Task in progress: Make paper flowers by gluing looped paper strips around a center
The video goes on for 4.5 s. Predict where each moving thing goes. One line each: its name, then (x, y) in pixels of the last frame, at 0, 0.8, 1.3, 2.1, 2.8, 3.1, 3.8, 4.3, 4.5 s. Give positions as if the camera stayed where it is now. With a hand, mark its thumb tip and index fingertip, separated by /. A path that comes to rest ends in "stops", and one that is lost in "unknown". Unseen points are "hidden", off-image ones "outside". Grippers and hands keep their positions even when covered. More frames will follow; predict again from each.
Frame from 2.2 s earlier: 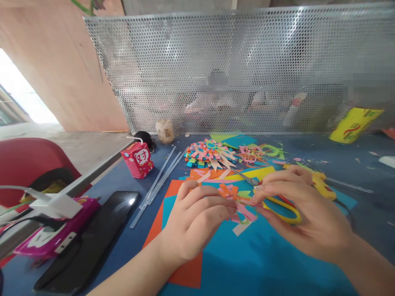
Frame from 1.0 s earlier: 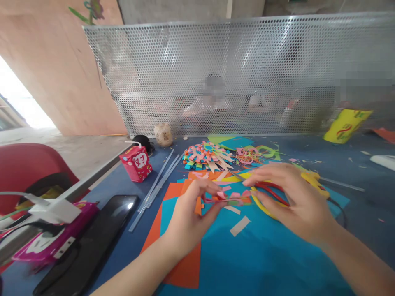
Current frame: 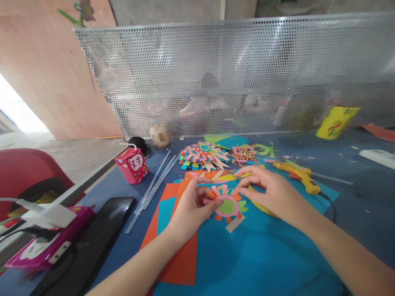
pink and orange paper flower with green center: (227, 206) (227, 206) (227, 206) (227, 205) (227, 204) (226, 204) (224, 199) stops
left hand: (226, 200)/(212, 184) (227, 200)/(212, 185) (227, 200)/(212, 185) (226, 200)/(211, 186) (226, 200)/(210, 185) (226, 200)/(210, 185) (220, 194)/(206, 183) (222, 195)/(208, 184) (220, 191)/(206, 182)

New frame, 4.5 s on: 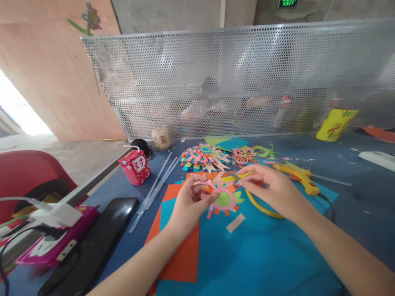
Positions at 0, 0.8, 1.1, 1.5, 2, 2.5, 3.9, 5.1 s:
pink and orange paper flower with green center: (223, 197) (222, 189) (223, 186) (224, 184) (224, 184) (224, 185) (225, 182) (228, 185)
left hand: (220, 191)/(207, 182) (210, 182)/(206, 176) (215, 187)/(206, 177) (220, 190)/(208, 178) (216, 189)/(209, 177) (218, 193)/(208, 173) (214, 187)/(209, 172) (218, 193)/(212, 174)
right hand: (239, 180)/(238, 176) (230, 191)/(230, 193) (231, 187)/(230, 189) (232, 185)/(232, 186) (230, 184)/(232, 185) (230, 186)/(228, 185) (233, 181)/(234, 184) (233, 190)/(233, 186)

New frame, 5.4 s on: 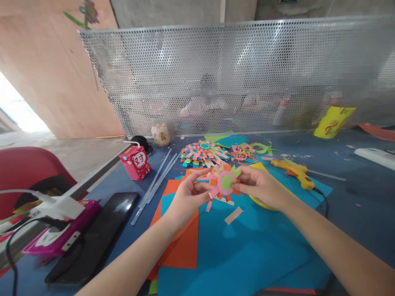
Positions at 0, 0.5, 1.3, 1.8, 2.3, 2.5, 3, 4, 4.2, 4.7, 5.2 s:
pink and orange paper flower with green center: (225, 181) (228, 179) (227, 175) (226, 174) (225, 172) (227, 171) (222, 177) (232, 165) (231, 166) (228, 169) (229, 166)
left hand: (219, 190)/(212, 171) (215, 186)/(212, 173) (213, 183)/(211, 172) (218, 189)/(212, 175) (221, 189)/(213, 180) (218, 187)/(210, 178) (220, 187)/(209, 177) (231, 250)/(236, 247) (229, 293)/(245, 285) (208, 215)/(199, 220) (205, 176)/(201, 168)
right hand: (231, 186)/(232, 183) (231, 183)/(232, 180) (232, 179)/(232, 176) (231, 178)/(233, 176) (231, 177)/(235, 175) (232, 174)/(235, 174) (228, 183)/(230, 179) (237, 169)/(242, 170) (236, 170)/(240, 171) (233, 174)/(237, 173) (235, 171)/(241, 171)

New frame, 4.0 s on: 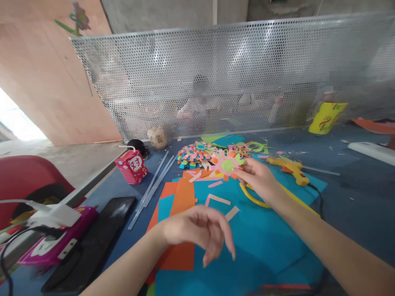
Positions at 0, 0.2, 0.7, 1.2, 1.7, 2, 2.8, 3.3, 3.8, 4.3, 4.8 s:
pink and orange paper flower with green center: (226, 165) (225, 166) (223, 170) (224, 166) (227, 169) (225, 170) (217, 177) (217, 181) stops
short pink paper strip: (207, 201) (207, 201) (207, 201) (207, 201) (209, 199) (205, 200) (195, 202) hidden hidden hidden hidden
left hand: (224, 249)/(229, 246) (221, 293)/(238, 284) (202, 216)/(193, 221) (199, 177)/(197, 170) (210, 200)/(208, 186) (205, 194)/(207, 185) (198, 184)/(198, 182) (208, 189)/(203, 182) (204, 183)/(204, 183) (210, 191)/(205, 183) (211, 191)/(205, 183)
right hand: (231, 169)/(236, 169) (230, 170)/(235, 170) (228, 174)/(232, 173) (230, 171)/(236, 171) (232, 172)/(239, 175) (234, 173)/(236, 176) (235, 182)/(226, 181) (233, 189)/(227, 192) stops

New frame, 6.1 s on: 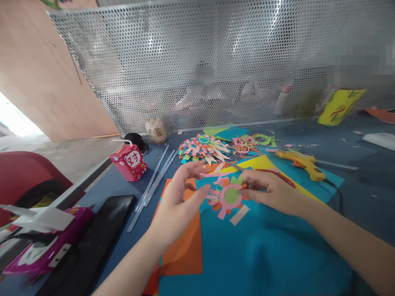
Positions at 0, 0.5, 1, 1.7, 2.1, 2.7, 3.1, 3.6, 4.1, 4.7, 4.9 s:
pink and orange paper flower with green center: (229, 197) (234, 209) (234, 209) (234, 208) (234, 209) (231, 206) (231, 206) (228, 205) (227, 201) (230, 205) (233, 211)
left hand: (209, 182)/(207, 166) (221, 191)/(216, 170) (221, 191)/(217, 172) (221, 193)/(215, 169) (221, 196)/(217, 171) (222, 191)/(213, 171) (221, 192)/(215, 174) (222, 194)/(218, 178) (221, 194)/(219, 178) (218, 190)/(213, 169) (222, 201)/(218, 170)
right hand: (239, 191)/(242, 192) (241, 201)/(242, 201) (241, 200)/(244, 200) (241, 200)/(244, 200) (240, 200)/(243, 199) (239, 198)/(240, 198) (239, 198)/(239, 199) (240, 198)/(238, 201) (244, 195)/(235, 198) (241, 197)/(240, 198) (241, 202)/(243, 203)

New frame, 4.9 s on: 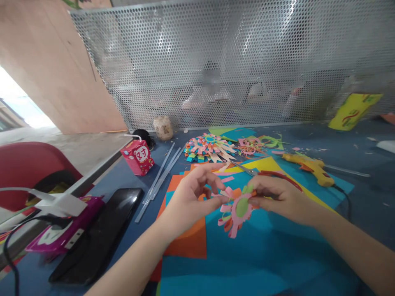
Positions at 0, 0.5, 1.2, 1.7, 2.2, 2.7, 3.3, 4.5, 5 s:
pink and orange paper flower with green center: (239, 208) (242, 217) (247, 224) (246, 223) (254, 231) (257, 243) (253, 242) (252, 239) (245, 202)
left hand: (228, 197)/(226, 168) (234, 206)/(231, 167) (237, 212)/(235, 177) (238, 211)/(234, 177) (239, 217)/(237, 179) (246, 233)/(246, 188) (247, 236)/(247, 185) (249, 235)/(250, 191) (236, 213)/(236, 177)
right hand: (247, 200)/(248, 201) (251, 207)/(252, 207) (253, 214)/(254, 210) (254, 213)/(252, 210) (258, 214)/(258, 214) (259, 221)/(258, 223) (258, 219)/(255, 222) (257, 218)/(254, 220) (257, 192)/(251, 195)

